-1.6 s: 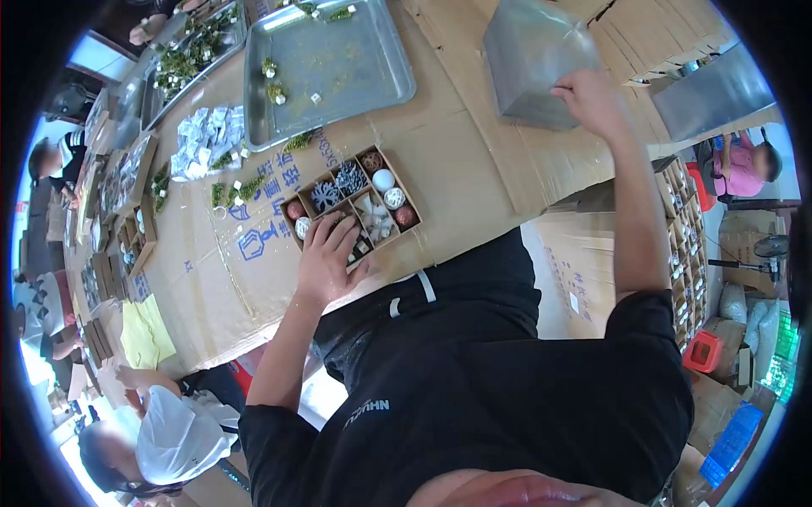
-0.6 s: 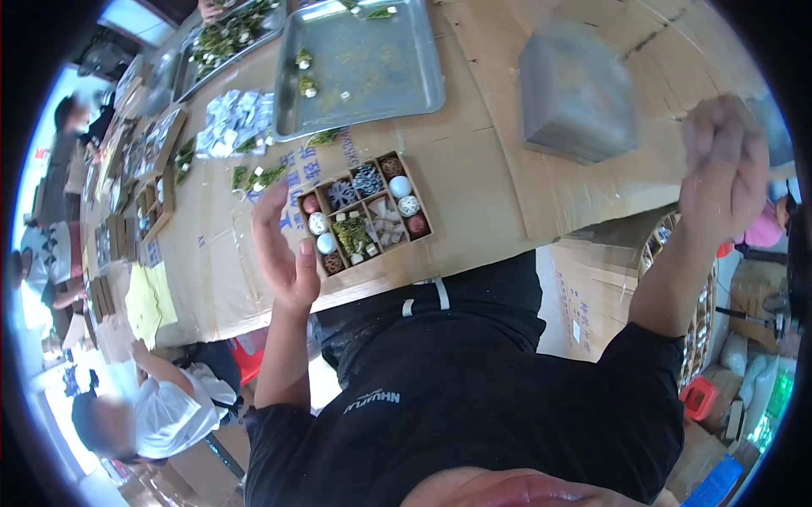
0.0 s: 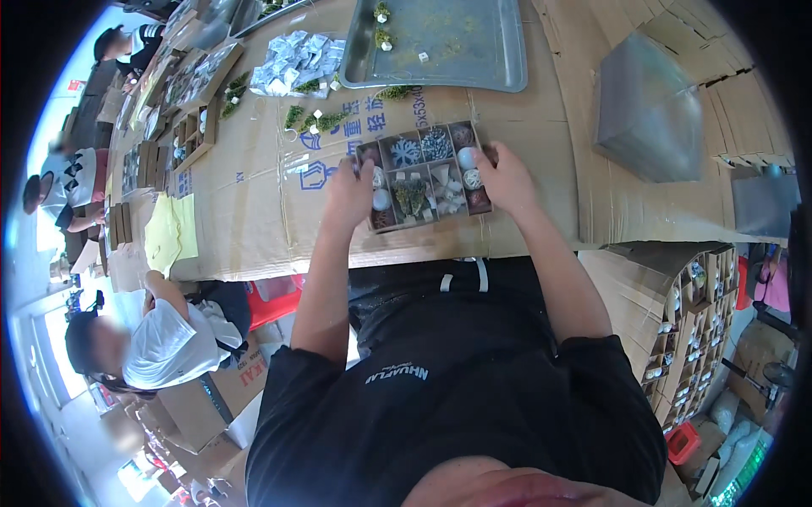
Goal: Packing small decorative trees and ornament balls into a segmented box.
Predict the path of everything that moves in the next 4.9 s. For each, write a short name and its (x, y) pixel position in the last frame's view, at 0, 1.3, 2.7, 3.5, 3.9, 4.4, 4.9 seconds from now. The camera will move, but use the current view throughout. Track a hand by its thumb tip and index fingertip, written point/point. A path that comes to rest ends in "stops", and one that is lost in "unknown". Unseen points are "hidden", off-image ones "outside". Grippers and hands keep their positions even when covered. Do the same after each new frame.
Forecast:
segmented cardboard ornament box: (422, 176) (426, 208) (425, 206) (220, 208) stops
clear plastic lid: (421, 171) (433, 212) (427, 207) (217, 209) stops
segmented cardboard ornament box: hidden hidden hidden hidden hidden (605, 166) (385, 169)
left hand: (369, 163)/(356, 160) (368, 258)/(383, 257) (395, 242)/(366, 205) (370, 234)/(355, 204) (378, 228)/(363, 200) (559, 228)/(542, 177) (386, 164)/(385, 144)
right hand: (478, 153)/(495, 147) (501, 230)/(496, 227) (475, 201)/(492, 198) unknown

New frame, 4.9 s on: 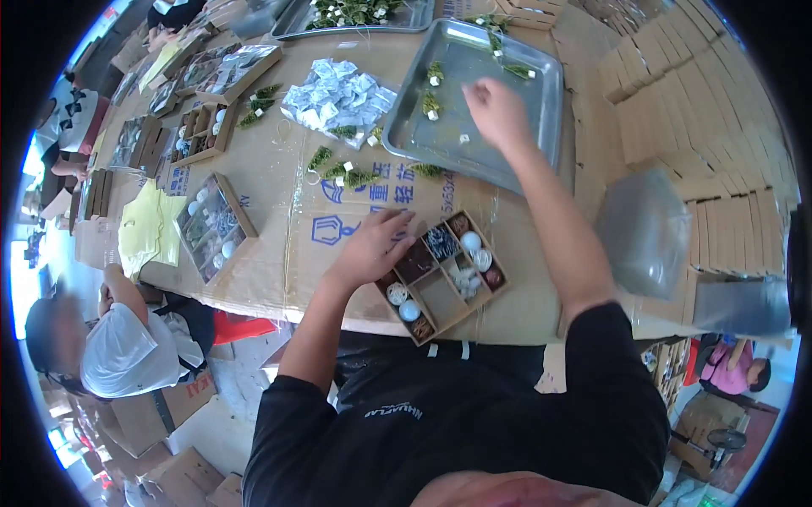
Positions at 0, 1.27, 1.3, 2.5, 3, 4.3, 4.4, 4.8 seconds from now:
segmented cardboard ornament box: (440, 276) (432, 261) stops
pair of miniature green trees: (433, 91) (430, 313) (430, 314) (451, 286) (431, 302) hidden hidden (418, 275)
pair of miniature green trees: hidden hidden hidden hidden hidden (513, 67) (513, 67) (498, 42)
left hand: (405, 239)/(408, 217) (436, 302)/(434, 288) (435, 305)/(434, 292) (468, 294)/(465, 248) (425, 272)/(442, 259) (426, 321)/(438, 296) (427, 321)/(437, 294) (418, 320)/(437, 294)
right hand: (463, 88)/(473, 92) (446, 277)/(434, 280) (446, 279)/(434, 281) (447, 261)/(423, 242) (439, 328)/(441, 300) (423, 289)/(424, 285) (417, 286)/(419, 283) (491, 50)/(506, 57)

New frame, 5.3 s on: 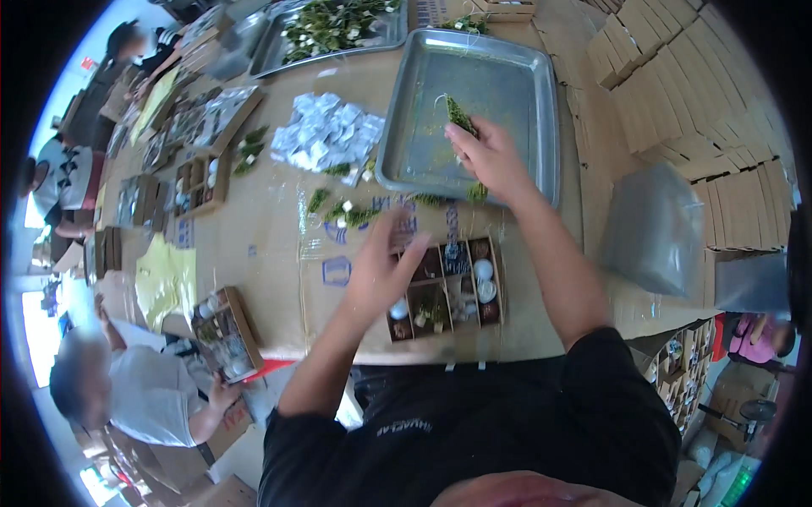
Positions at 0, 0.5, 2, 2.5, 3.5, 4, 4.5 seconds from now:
pair of miniature green trees: (462, 124) (533, 273) (502, 352) (475, 348) (454, 350) hidden hidden
left hand: (427, 242)/(407, 214) (463, 306)/(473, 314) (468, 334)/(477, 328) (486, 321)/(473, 289) (442, 334)/(460, 308) (419, 351)/(451, 305) (434, 333)/(446, 298)
right hand: (450, 126)/(450, 143) (527, 248)/(511, 249) (504, 324)/(492, 326) (500, 323)/(486, 334) (450, 340)/(452, 356) (440, 314)/(430, 319) (352, 144)/(351, 141)

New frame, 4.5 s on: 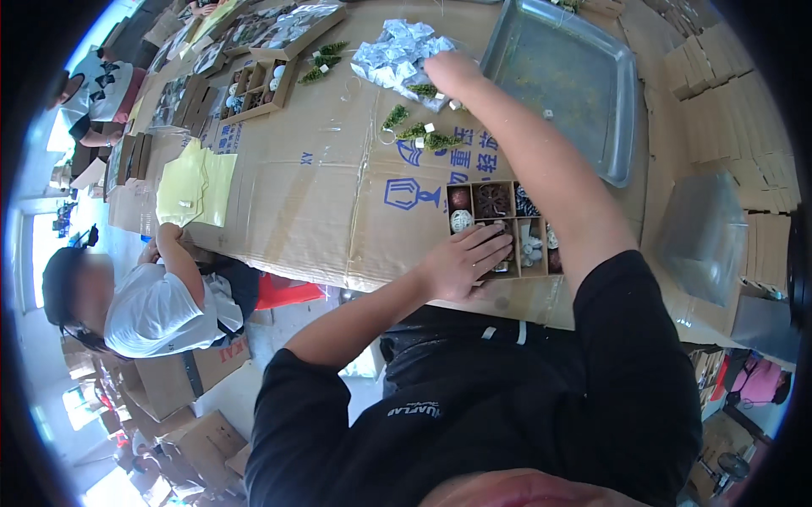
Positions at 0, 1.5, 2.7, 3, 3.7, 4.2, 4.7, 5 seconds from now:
segmented cardboard ornament box: (505, 229) (505, 229) (505, 229) (502, 225) (369, 188) (326, 179) stops
clear plastic lid: hidden (720, 241) (496, 196) (492, 215) (360, 182) (323, 178) stops
segmented cardboard ornament box: hidden hidden hidden hidden hidden hidden (776, 281) (538, 253)
left hand: (488, 281)/(510, 246) (486, 277)/(510, 243) (459, 195)/(410, 164) (447, 216)/(409, 187) (414, 216)/(378, 182) (466, 271)/(470, 258) (579, 332)/(611, 326) (520, 319)/(549, 302)
right hand: (437, 75)/(434, 74) (697, 259)/(698, 263) (554, 178)/(559, 164) (543, 193)/(552, 187) (521, 206)/(532, 169) unknown

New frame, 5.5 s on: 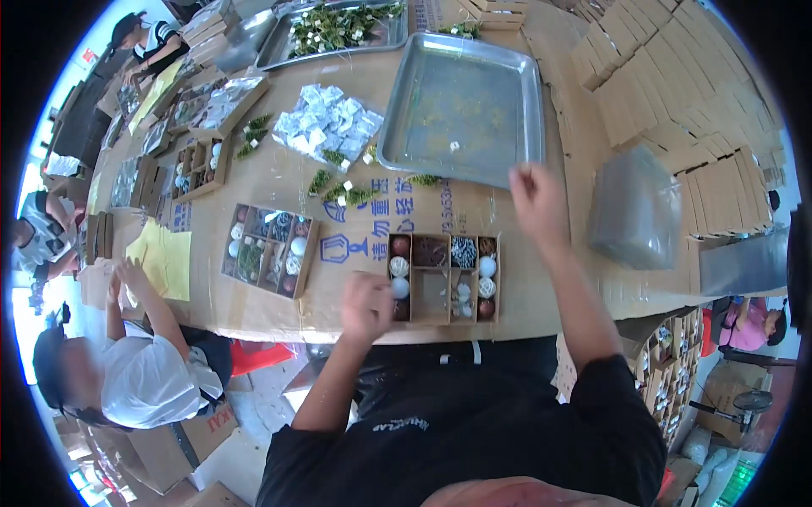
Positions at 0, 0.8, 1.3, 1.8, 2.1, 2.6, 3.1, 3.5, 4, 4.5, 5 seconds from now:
bunch of miniature green trees: (462, 29) (459, 21) (452, 117) (437, 136) stops
pair of miniature green trees: hidden hidden hidden (492, 114) (510, 130) (499, 111) (487, 154) (552, 140) (514, 217) (481, 241) (465, 278)
left hand: (396, 293)/(392, 288) (378, 300)/(375, 302) (377, 278)/(370, 286) (372, 272)/(367, 278) (369, 267)/(364, 274) (369, 270)/(364, 277) (508, 152)/(484, 128) (433, 117)/(416, 115) (533, 181)/(526, 180) (495, 244)/(480, 213) (488, 285)/(488, 291)
right hand: (508, 175)/(512, 177) (462, 31)/(473, 17) (459, 117)/(475, 80) (505, 87)/(498, 69) (515, 78)/(524, 77) (486, 70)/(492, 78) (487, 75)/(487, 85) (546, 67)/(557, 87) (533, 151)/(544, 164) (506, 206)/(508, 213) (467, 227)/(480, 233)

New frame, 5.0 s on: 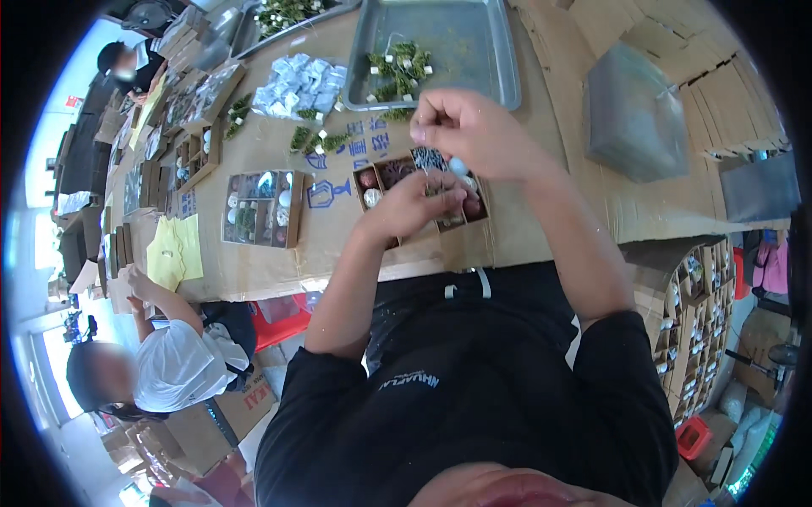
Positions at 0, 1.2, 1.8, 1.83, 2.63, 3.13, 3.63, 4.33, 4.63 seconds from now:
pair of miniature green trees: (435, 190) (427, 195) (422, 210) (422, 210) (417, 223) stops
miniature green tree with string: hidden hidden hidden hidden hidden hidden (400, 55) (399, 147) (434, 138)
left hand: (466, 197)/(470, 205) (424, 172)/(430, 181) (413, 202)/(388, 161) (415, 200)/(386, 158) (435, 254)/(422, 221) (357, 223)/(336, 200) (357, 214)/(351, 206) (394, 129)/(397, 125) (375, 145)/(333, 119)
right hand: (417, 132)/(433, 136) (407, 249)/(395, 232) (410, 201)/(413, 193) (409, 193)/(409, 191) (402, 132)/(418, 132) (452, 24)/(452, 33) (381, 28)/(395, 26) (425, 55)/(400, 69) (457, 85)/(441, 100)

